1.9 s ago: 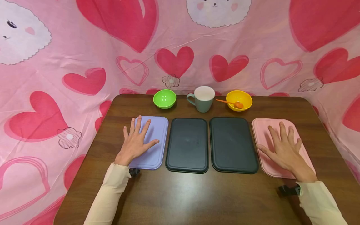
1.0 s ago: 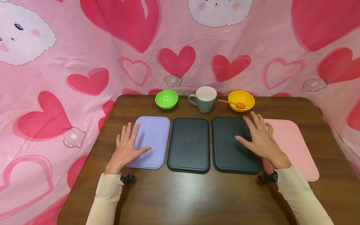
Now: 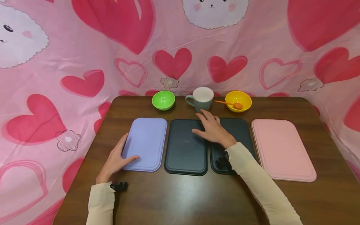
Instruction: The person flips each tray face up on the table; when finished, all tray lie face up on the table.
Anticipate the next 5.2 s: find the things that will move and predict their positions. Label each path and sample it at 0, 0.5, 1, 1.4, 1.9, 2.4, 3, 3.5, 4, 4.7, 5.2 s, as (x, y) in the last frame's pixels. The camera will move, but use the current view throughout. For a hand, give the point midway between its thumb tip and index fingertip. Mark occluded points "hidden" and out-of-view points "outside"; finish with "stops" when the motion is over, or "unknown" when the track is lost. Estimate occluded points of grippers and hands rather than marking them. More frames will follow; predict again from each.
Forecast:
left hand: (131, 146) (131, 151) (131, 154) (131, 157) (131, 158) (131, 158) (131, 159) (130, 160) (130, 160) (125, 157) (123, 157)
right hand: (194, 122) (183, 122) (177, 122) (174, 123) unknown

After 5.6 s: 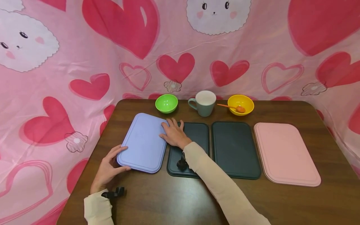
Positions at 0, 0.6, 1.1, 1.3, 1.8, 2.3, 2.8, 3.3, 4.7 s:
lavender plastic tray: (143, 142) (144, 143) (142, 144) (142, 144) (142, 144) (144, 144) (147, 144) (150, 144) (164, 143)
left hand: (127, 158) (124, 157) (124, 156) (125, 156) (127, 156) (132, 157) (137, 157) (142, 159) (167, 168)

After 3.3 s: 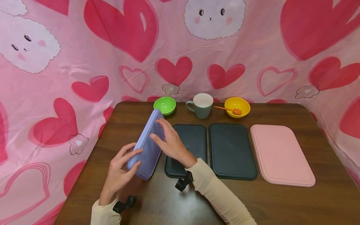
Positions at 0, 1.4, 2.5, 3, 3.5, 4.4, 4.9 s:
lavender plastic tray: (148, 144) (162, 144) (166, 146) stops
left hand: (140, 159) (165, 169) (175, 173) (162, 164) (144, 150) (144, 152) (147, 155)
right hand: (152, 128) (162, 130) (173, 134) (174, 135) stops

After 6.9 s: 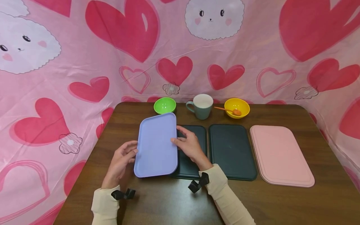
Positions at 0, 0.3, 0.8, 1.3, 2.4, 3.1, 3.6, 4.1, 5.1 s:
lavender plastic tray: (157, 145) (153, 145) (148, 145) (144, 145) (141, 147) stops
left hand: (136, 147) (131, 145) (126, 142) (123, 142) (122, 144) (123, 145) (122, 145) (129, 142) (163, 158)
right hand: (173, 133) (171, 135) (167, 136) (163, 138) (156, 141) (156, 142) (157, 142) (164, 136) (185, 127)

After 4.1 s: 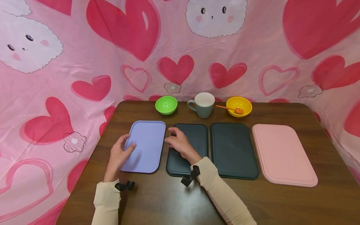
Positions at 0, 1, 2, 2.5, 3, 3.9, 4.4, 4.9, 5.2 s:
left hand: (131, 141) (164, 156) (174, 167) (174, 167) (177, 167) (176, 167) (175, 164) (173, 159) (173, 158)
right hand: (166, 135) (187, 125) (194, 122) (193, 125) (191, 128) (190, 128) (190, 127) (190, 125) (190, 124)

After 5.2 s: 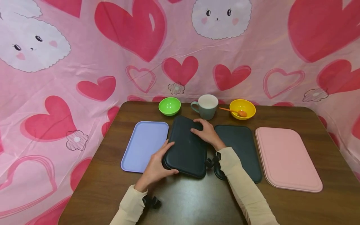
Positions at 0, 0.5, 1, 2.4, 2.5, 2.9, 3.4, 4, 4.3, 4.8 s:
dark green plastic tray: (187, 146) (187, 146) (188, 146) (194, 145) (194, 145) (195, 145) (198, 146) (202, 145) (205, 145) (207, 145)
left hand: (176, 158) (179, 161) (181, 163) (192, 165) (193, 165) (196, 165) (200, 166) (206, 168) (211, 169) (218, 171)
right hand: (193, 125) (194, 124) (194, 124) (196, 127) (197, 127) (198, 128) (201, 128) (207, 128) (209, 128) (214, 130)

